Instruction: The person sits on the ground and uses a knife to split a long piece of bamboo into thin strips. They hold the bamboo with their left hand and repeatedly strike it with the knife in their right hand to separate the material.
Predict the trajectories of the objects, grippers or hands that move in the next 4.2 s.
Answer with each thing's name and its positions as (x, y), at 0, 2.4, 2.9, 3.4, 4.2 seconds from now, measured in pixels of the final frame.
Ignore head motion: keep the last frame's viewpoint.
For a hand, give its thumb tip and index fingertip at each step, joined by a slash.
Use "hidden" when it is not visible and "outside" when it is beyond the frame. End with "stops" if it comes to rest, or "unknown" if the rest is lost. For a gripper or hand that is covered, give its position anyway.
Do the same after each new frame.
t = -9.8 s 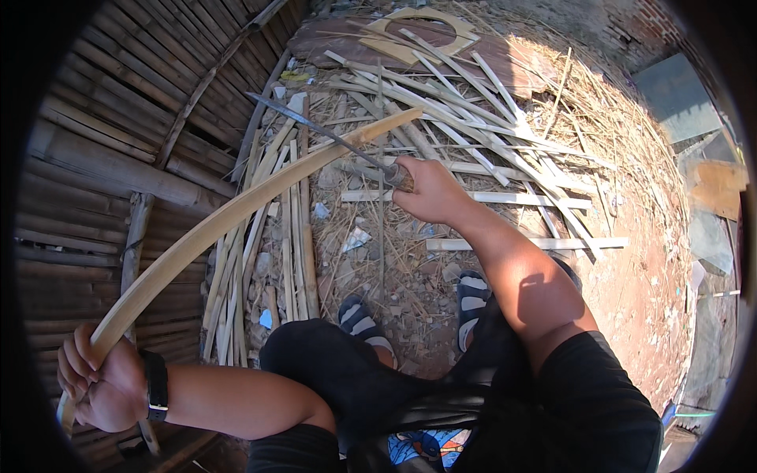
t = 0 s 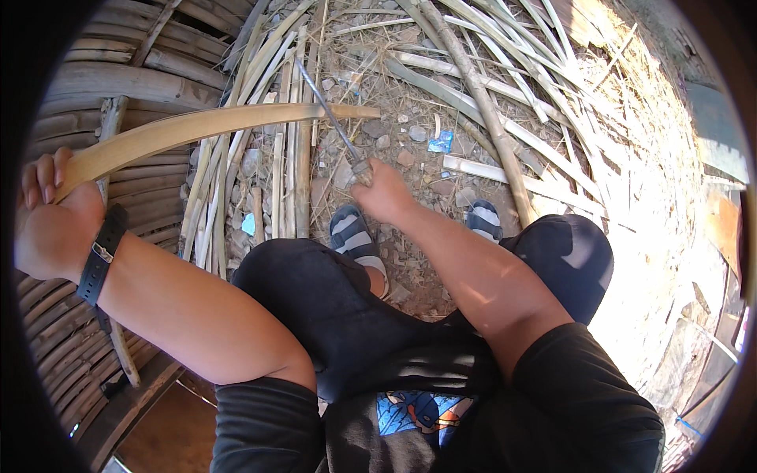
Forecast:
long flat bamboo strip: hidden hidden hidden (186, 132) (170, 149)
long metal knife: (335, 122) (312, 126) (355, 127) (359, 130) (286, 124)
right hand: (351, 192)/(363, 174) (339, 214)/(353, 189) (370, 195)/(381, 180) (368, 195)/(379, 177) (337, 200)/(347, 177)

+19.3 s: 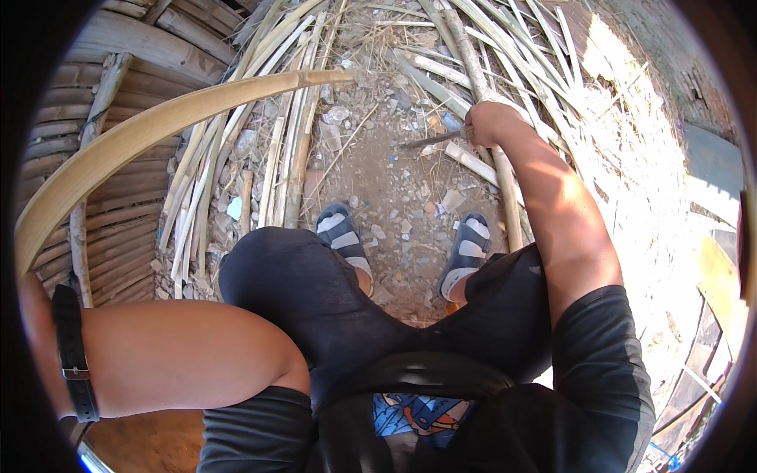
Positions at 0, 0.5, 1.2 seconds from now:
long metal knife: (440, 138) (446, 69) (347, 117)
right hand: (480, 142)/(476, 131) (475, 99)/(488, 84) (352, 183)/(369, 169)

